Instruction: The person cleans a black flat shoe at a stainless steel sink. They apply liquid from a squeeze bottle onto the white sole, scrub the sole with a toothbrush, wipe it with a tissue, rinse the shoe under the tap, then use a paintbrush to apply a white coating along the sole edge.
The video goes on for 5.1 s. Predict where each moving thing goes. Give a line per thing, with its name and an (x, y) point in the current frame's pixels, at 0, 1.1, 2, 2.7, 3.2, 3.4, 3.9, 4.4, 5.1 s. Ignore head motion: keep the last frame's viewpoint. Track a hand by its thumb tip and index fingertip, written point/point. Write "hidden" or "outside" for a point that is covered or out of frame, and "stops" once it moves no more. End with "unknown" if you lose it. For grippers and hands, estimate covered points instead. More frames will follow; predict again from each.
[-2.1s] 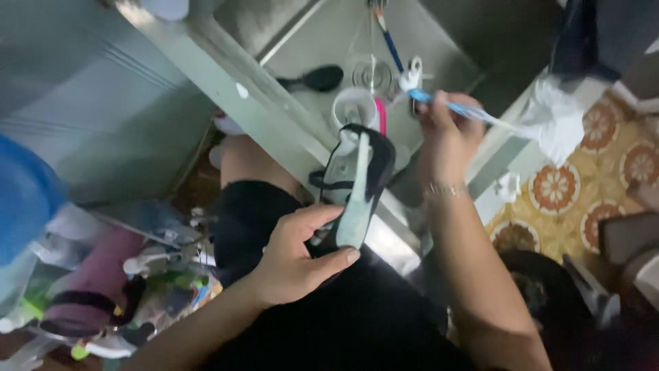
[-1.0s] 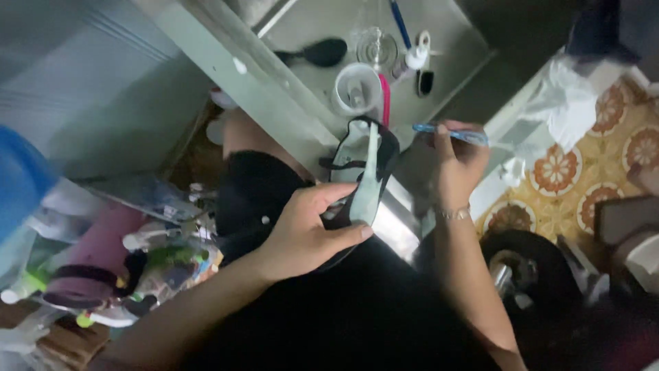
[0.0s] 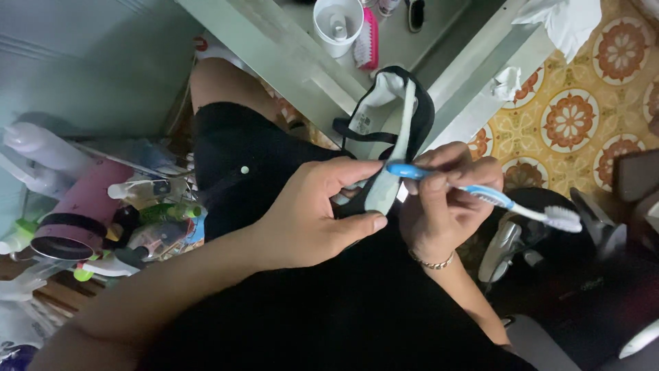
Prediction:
black flat shoe with white sole: (387, 139) (388, 144) (388, 140) (390, 143) (382, 154) (383, 152) (382, 145) (379, 148) (376, 144)
blue and white toothbrush: (484, 194) (492, 193) (494, 188) (547, 153) (512, 135) (515, 170) (433, 197) (433, 203) (415, 202)
small crumpled white tissue: (506, 82) (506, 82) (506, 82) (506, 82) (540, 92) (543, 115) (422, 165) (413, 168) (390, 172)
right hand: (431, 180)/(454, 180) (430, 180)/(452, 184) (436, 178)/(458, 182) (567, 118)/(586, 103) (501, 102)/(513, 99) (507, 129)/(520, 117) (400, 168)/(411, 162) (400, 175)/(413, 152) (391, 174)/(397, 168)

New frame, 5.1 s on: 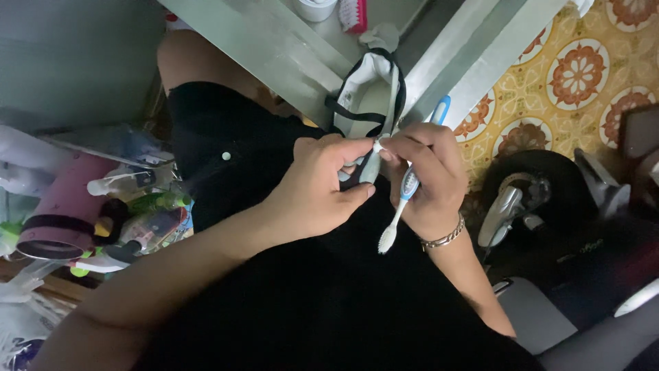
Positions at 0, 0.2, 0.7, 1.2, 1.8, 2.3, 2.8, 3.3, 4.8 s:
black flat shoe with white sole: (369, 115) (368, 117) (368, 115) (366, 121) (366, 122) (363, 123) (360, 131) (354, 132) (364, 107)
blue and white toothbrush: (412, 177) (409, 181) (401, 191) (484, 176) (489, 183) (489, 184) (497, 150) (558, 10) (400, 174)
small crumpled white tissue: (381, 146) (381, 150) (374, 164) (475, 154) (494, 177) (478, 162) (465, 97) (420, 15) hidden
large white tissue: outside outside outside outside outside outside outside outside (352, 117)
left hand: (372, 190)/(379, 148) (372, 192)/(381, 155) (374, 188)/(384, 144) (367, 186)/(369, 142) (362, 189)/(369, 145) (362, 188)/(369, 142) (359, 188)/(362, 143) (355, 181)/(361, 143) (368, 177)/(376, 130)
right hand: (386, 148)/(391, 141) (387, 149)/(392, 145) (381, 164)/(386, 159) (489, 159)/(477, 147) (508, 186)/(504, 177) (499, 173)/(481, 143) (462, 107)/(479, 102) outside (370, 148)/(372, 146)

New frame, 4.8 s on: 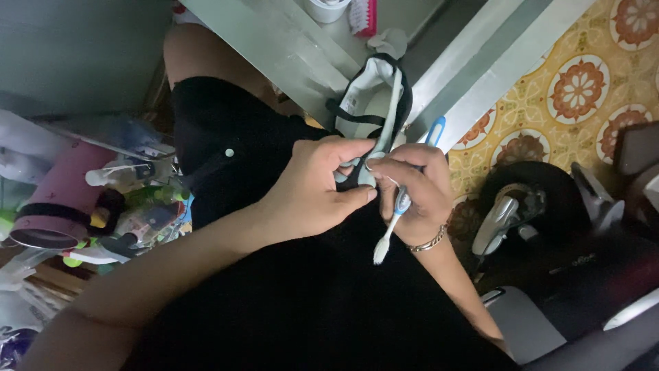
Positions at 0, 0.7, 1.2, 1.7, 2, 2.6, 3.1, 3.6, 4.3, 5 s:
black flat shoe with white sole: (373, 124) (376, 121) (381, 130) (380, 144) (378, 147) (374, 148) (372, 150) (373, 149) (375, 156) (377, 157)
blue and white toothbrush: (406, 193) (471, 186) (473, 170) (481, 181) (439, 193) (420, 199) (422, 184) (421, 186) (415, 196) (417, 194)
large white tissue: (377, 163) (476, 189) (500, 163) (495, 171) (424, 149) (379, 166) (381, 152) (379, 155) (368, 174) (369, 172)
left hand: (373, 195)/(383, 147) (377, 190)/(376, 147) (380, 183)/(374, 169) (372, 165)/(357, 176) (372, 163)/(364, 175) (372, 167)/(356, 184) (371, 168)/(360, 185) (370, 169)/(359, 186) (370, 170)/(356, 190) (371, 177)/(359, 192)
right hand: (376, 164)/(379, 163) (497, 165)/(470, 164) (507, 161)/(490, 150) (492, 178)/(471, 164) (408, 167)/(412, 160) (382, 186)/(385, 181) (384, 173)/(389, 167) (385, 183)/(383, 171) (380, 202)/(375, 192) (385, 205)/(377, 194)

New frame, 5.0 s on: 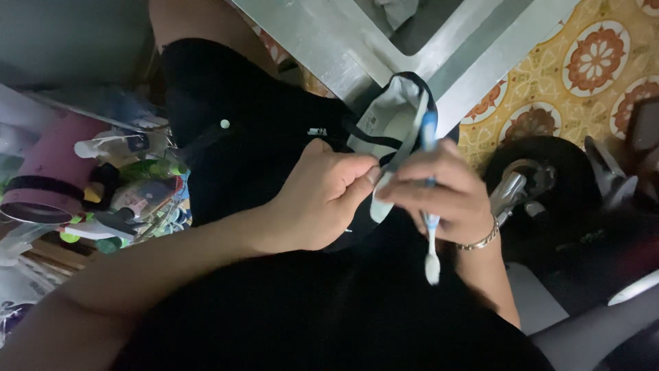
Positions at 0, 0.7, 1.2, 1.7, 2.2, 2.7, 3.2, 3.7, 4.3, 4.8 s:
black flat shoe with white sole: (388, 155) (386, 157) (384, 158) (384, 159) (385, 160) (383, 159) (383, 158) (380, 156) (378, 147) (375, 147)
blue and white toothbrush: (430, 198) (434, 199) (433, 192) (429, 202) (425, 209) (423, 206) (425, 206) (537, 190) (521, 186) (498, 193)
large white tissue: (384, 185) (388, 183) (386, 178) (381, 188) (378, 191) (376, 190) (377, 188) (497, 176) (502, 196) (460, 165)
left hand: (381, 178)/(366, 193) (381, 176)/(366, 191) (380, 173)/(367, 190) (379, 177)/(365, 193) (378, 179)/(363, 194) (376, 177)/(364, 190) (377, 175)/(362, 191) (374, 166)/(358, 187) (371, 156)/(361, 175) (373, 155)/(357, 175)
right hand: (393, 207)/(386, 196) (394, 207)/(385, 196) (390, 208)/(383, 197) (391, 209)/(382, 201) (388, 210)/(383, 199) (384, 208)/(380, 197) (386, 207)/(380, 194) (516, 182)/(511, 173) (528, 180)/(521, 147) (453, 179)/(461, 151)

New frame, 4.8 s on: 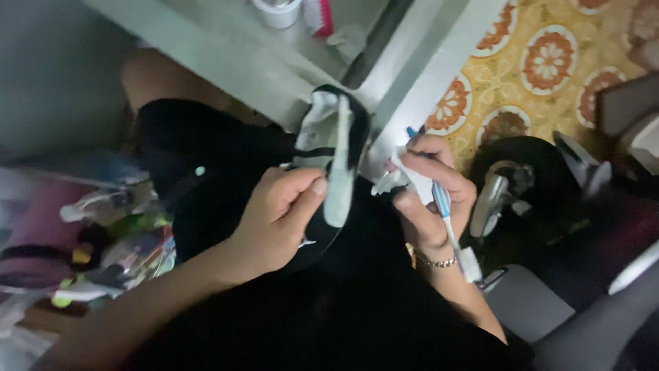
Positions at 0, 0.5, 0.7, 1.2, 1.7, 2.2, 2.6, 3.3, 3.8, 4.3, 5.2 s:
black flat shoe with white sole: (327, 173) (333, 165) (332, 162) (333, 163) (334, 162) (321, 146) (305, 79) outside outside outside outside
blue and white toothbrush: (441, 201) (405, 200) (398, 200) (396, 218) (397, 207) (465, 168) (445, 101) (426, 77) (435, 93) (373, 52) hidden
large white tissue: (404, 179) (365, 185) (357, 186) (348, 221) (358, 195) (454, 136) (437, 33) hidden hidden hidden hidden
left hand: (326, 181)/(317, 201) (331, 181)/(327, 200) (330, 182)/(326, 197) (329, 184)/(322, 198) (328, 179)/(319, 197) (307, 155)/(315, 174) (330, 171)/(318, 111) (333, 29)/outside outside outside (337, 4)/outside
right hand: (400, 193)/(403, 167) (352, 180)/(364, 163) (345, 181)/(348, 167) (349, 219)/(350, 209) (345, 190)/(350, 183) (437, 125)/(450, 120) (425, 74)/(435, 38) (428, 91)/(410, 41) (446, 99)/(433, 44) (396, 39)/(403, 35) outside

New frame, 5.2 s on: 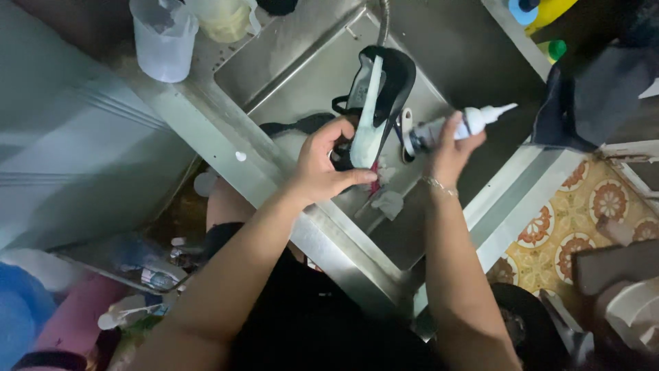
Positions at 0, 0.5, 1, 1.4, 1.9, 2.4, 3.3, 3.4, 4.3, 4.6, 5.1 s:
black flat shoe with white sole: (373, 111) (356, 110) (384, 125) (394, 131) (375, 112) (365, 118) (364, 125) (364, 125) (340, 124) (339, 119) (344, 108)
white squeeze bottle with nozzle: (453, 127) (464, 183) (456, 144) (474, 138) (453, 166) (378, 184) (336, 194) (336, 195) (411, 142) (396, 141) (386, 134)
left hand: (376, 176)/(357, 146) (368, 170)/(347, 149) (374, 192)/(360, 162) (374, 199)/(361, 165) (372, 176)/(357, 140) (374, 173)/(360, 144) (369, 171)/(359, 143) (369, 172)/(359, 143) (364, 157)/(346, 128) (366, 164)/(336, 123) (357, 158)/(344, 120)
right hand: (449, 121)/(467, 121) (462, 142)/(476, 122) (401, 145)/(437, 123) (425, 131)/(448, 121) (430, 152)/(471, 138) (425, 157)/(440, 138) (415, 163)/(413, 148) (414, 162)/(411, 148) (408, 127)/(433, 117) (384, 135)/(406, 120) (392, 180)/(398, 178)

